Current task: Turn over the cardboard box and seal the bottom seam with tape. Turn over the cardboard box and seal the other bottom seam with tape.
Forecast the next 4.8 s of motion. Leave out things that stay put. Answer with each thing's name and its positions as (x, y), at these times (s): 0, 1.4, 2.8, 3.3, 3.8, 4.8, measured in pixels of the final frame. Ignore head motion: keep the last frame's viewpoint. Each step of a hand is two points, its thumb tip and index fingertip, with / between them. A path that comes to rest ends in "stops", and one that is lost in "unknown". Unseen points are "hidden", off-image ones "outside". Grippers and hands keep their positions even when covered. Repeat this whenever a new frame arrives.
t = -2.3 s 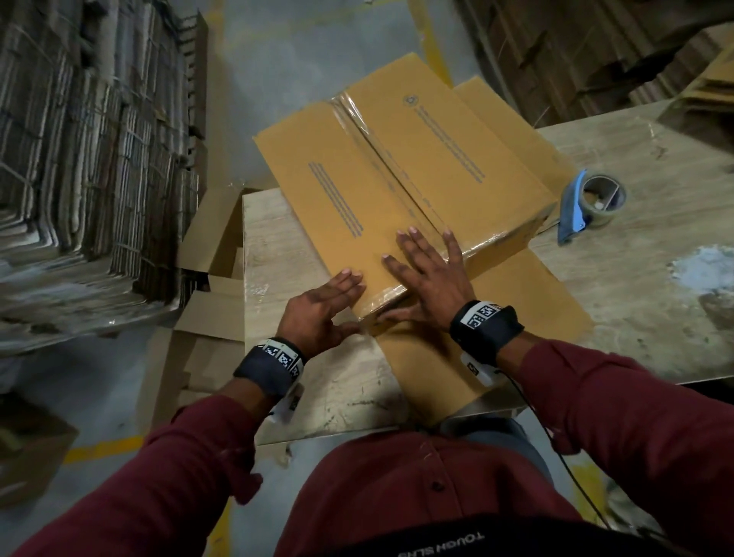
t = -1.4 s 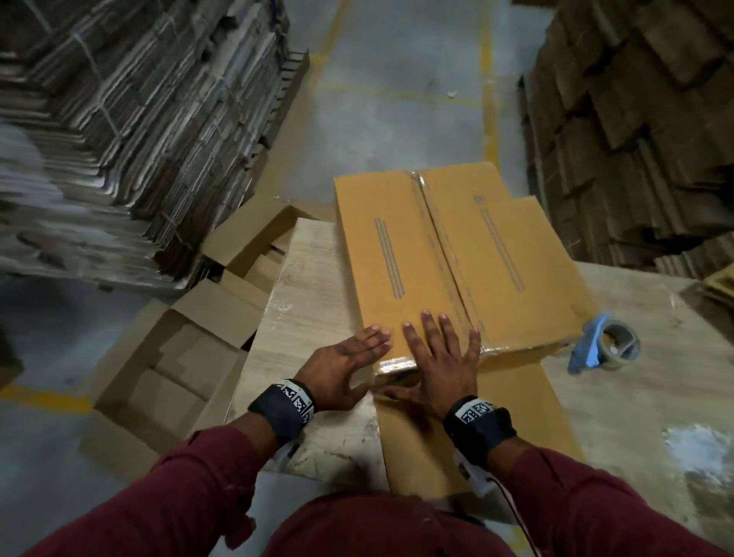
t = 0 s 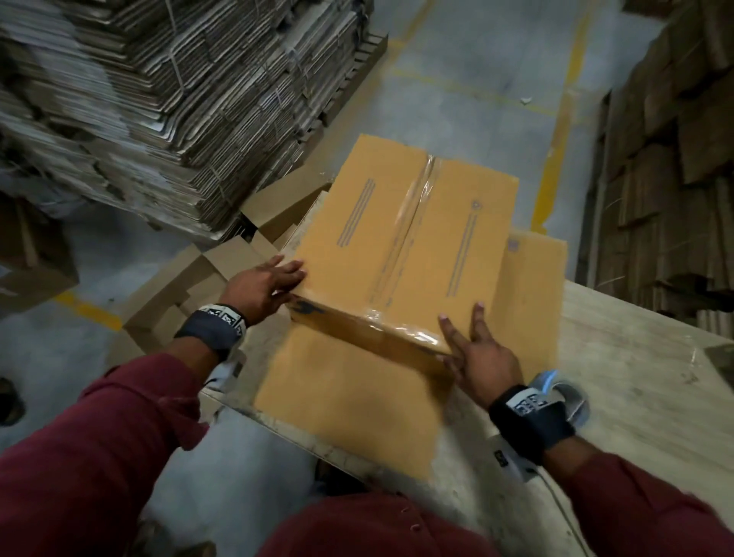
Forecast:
yellow-brown Flipkart cardboard box: (404, 250) (367, 256) (348, 261) (348, 265) (418, 278) (423, 285)
blue tape dispenser with clear tape roll: (562, 397) (570, 392) (606, 439) (606, 439) (606, 439) (582, 492)
left hand: (297, 295)/(305, 268) (404, 356)/(412, 317) (425, 361)/(379, 314) (324, 389)/(329, 342) (399, 393)/(392, 323) (473, 410)/(459, 348)
right hand: (442, 355)/(443, 315) (566, 386)/(571, 359) (449, 266)/(460, 230) (445, 361)/(438, 304) (509, 388)/(523, 343) (570, 478)/(549, 451)

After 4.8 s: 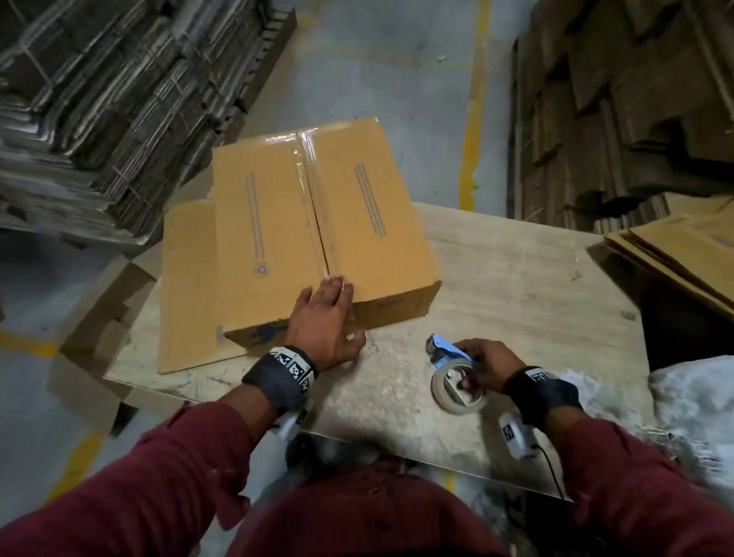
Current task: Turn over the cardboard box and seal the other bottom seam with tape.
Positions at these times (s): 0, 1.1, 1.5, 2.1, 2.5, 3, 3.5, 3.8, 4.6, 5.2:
blue tape dispenser with clear tape roll: (455, 377) (148, 436) (106, 464) (133, 410) (117, 396) outside outside (51, 395) (134, 380) (146, 366)
left hand: (363, 332)/(348, 282) (142, 340)/(230, 356) (203, 366)/(222, 366) (176, 357)/(209, 363) (181, 343)/(195, 359) (163, 320)/(166, 335) (166, 327)/(168, 336) (124, 351)/(132, 359) (158, 336)/(152, 359) (152, 331)/(146, 353)
right hand: (469, 377)/(451, 360) (263, 393)/(246, 343) (243, 408)/(222, 353) (261, 380)/(220, 341) (234, 378)/(208, 318) (190, 367)/(151, 317) (196, 360)/(165, 340) (237, 360)/(204, 338) (271, 355)/(237, 337) (268, 352)/(239, 332)

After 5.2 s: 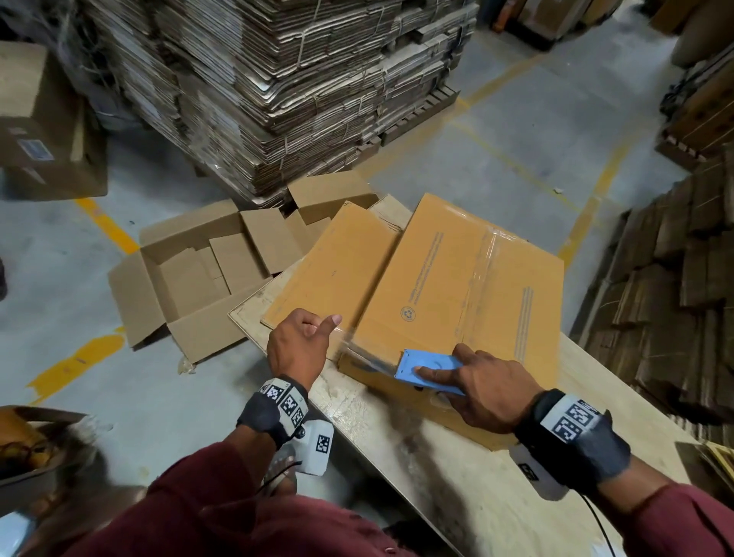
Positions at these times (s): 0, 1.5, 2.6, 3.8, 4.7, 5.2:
yellow-brown Flipkart cardboard box: (464, 304) (459, 301) (470, 307) (476, 314) stops
blue tape dispenser with clear tape roll: (430, 373) (423, 365) (455, 376) (520, 418) (584, 447) (617, 469)
left hand: (336, 313)/(319, 327) (338, 308)/(350, 326) (391, 413)/(399, 343) (455, 458)/(457, 381) (458, 443)/(475, 384) (463, 446)/(474, 384)
right hand: (436, 391)/(414, 358) (439, 382)/(408, 357) (457, 398)/(431, 364) (522, 428)/(492, 403) (590, 455)/(548, 422) (633, 484)/(582, 446)

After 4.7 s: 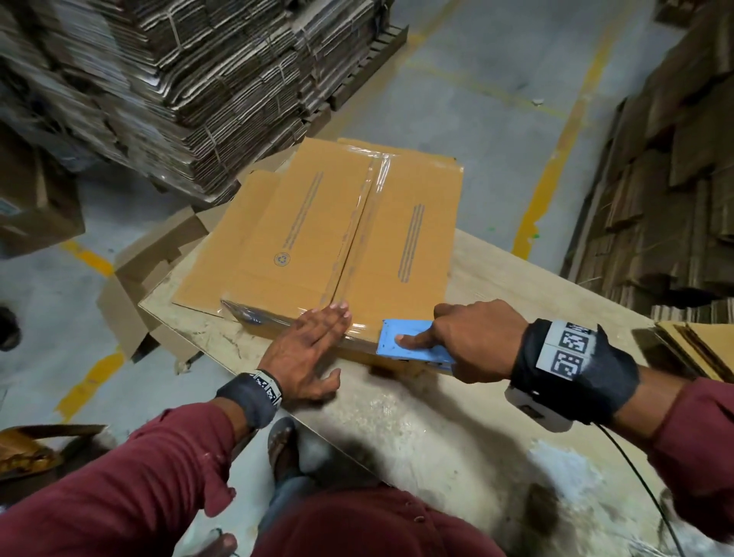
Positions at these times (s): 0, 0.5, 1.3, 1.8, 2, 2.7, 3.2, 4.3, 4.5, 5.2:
yellow-brown Flipkart cardboard box: (346, 243) (349, 244) (363, 247) (361, 242) (362, 243) (384, 249) (391, 250) (379, 241) (353, 240) (338, 261)
blue tape dispenser with clear tape roll: (415, 343) (466, 361) (495, 369) (509, 369) (507, 371) (459, 364) (490, 384) (517, 378) stops
left hand: (340, 372)/(346, 312) (344, 374)/(348, 313) (414, 409)/(429, 342) (415, 405)/(428, 339) (415, 404)/(430, 340) (424, 405)/(434, 341) (423, 389)/(433, 347) (427, 341)/(442, 335) (411, 338)/(443, 334) (409, 345)/(446, 339)
right hand: (438, 352)/(390, 329) (496, 372)/(444, 346) (521, 385)/(485, 350) (536, 382)/(497, 349) (533, 384)/(496, 354) (508, 368)/(470, 355) (532, 385)/(504, 375) (473, 390)/(464, 354) (426, 402)/(449, 365) (374, 373)/(424, 359)

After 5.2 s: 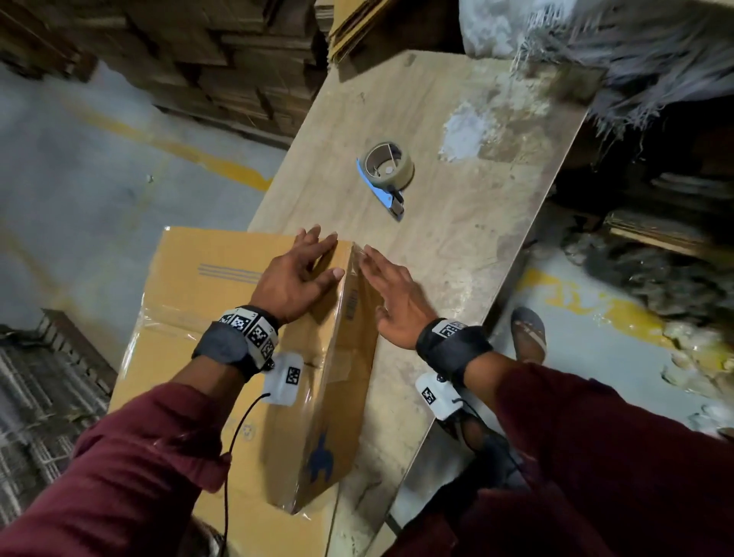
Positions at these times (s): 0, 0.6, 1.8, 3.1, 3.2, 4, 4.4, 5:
yellow-brown Flipkart cardboard box: (247, 356) (244, 354) (245, 343) (224, 356) (227, 354) (229, 345) (227, 340) (225, 336)
left hand: (342, 269)/(336, 232) (343, 268)/(336, 231) (342, 269)/(336, 232) (242, 423)/(253, 424) (241, 420)/(254, 423) (281, 498)/(263, 433) (295, 491)/(266, 434) (297, 476)/(268, 432)
right hand: (383, 312)/(363, 256) (348, 250)/(350, 242) (361, 263)/(355, 244) (308, 388)/(279, 325) (298, 411)/(267, 357) (292, 474)/(254, 421) (304, 469)/(255, 417) (307, 481)/(260, 417)

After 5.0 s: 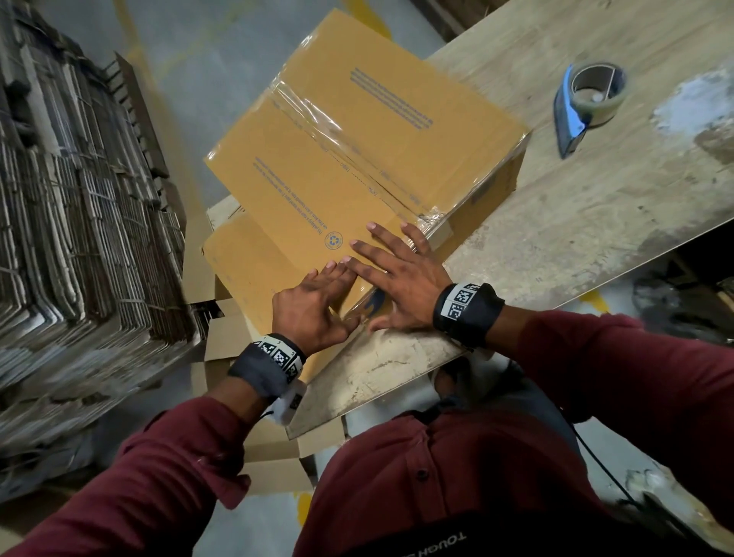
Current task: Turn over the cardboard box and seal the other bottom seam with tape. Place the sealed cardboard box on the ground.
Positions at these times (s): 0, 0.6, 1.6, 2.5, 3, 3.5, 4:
yellow-brown Flipkart cardboard box: (367, 163) (366, 167) (359, 161) (303, 110) (144, 63) (108, 159) (149, 224)
left hand: (363, 316)/(354, 269) (361, 338)/(351, 270) (353, 302)/(352, 269) (250, 185)/(268, 198) (23, 132)/(83, 115) (112, 232)/(115, 229) (211, 298)/(223, 283)
right hand: (368, 325)/(353, 253) (361, 323)/(354, 255) (374, 287)/(357, 261) (389, 9)/outside (255, 196)/(200, 181) (185, 190)/(165, 106) (274, 252)/(200, 218)

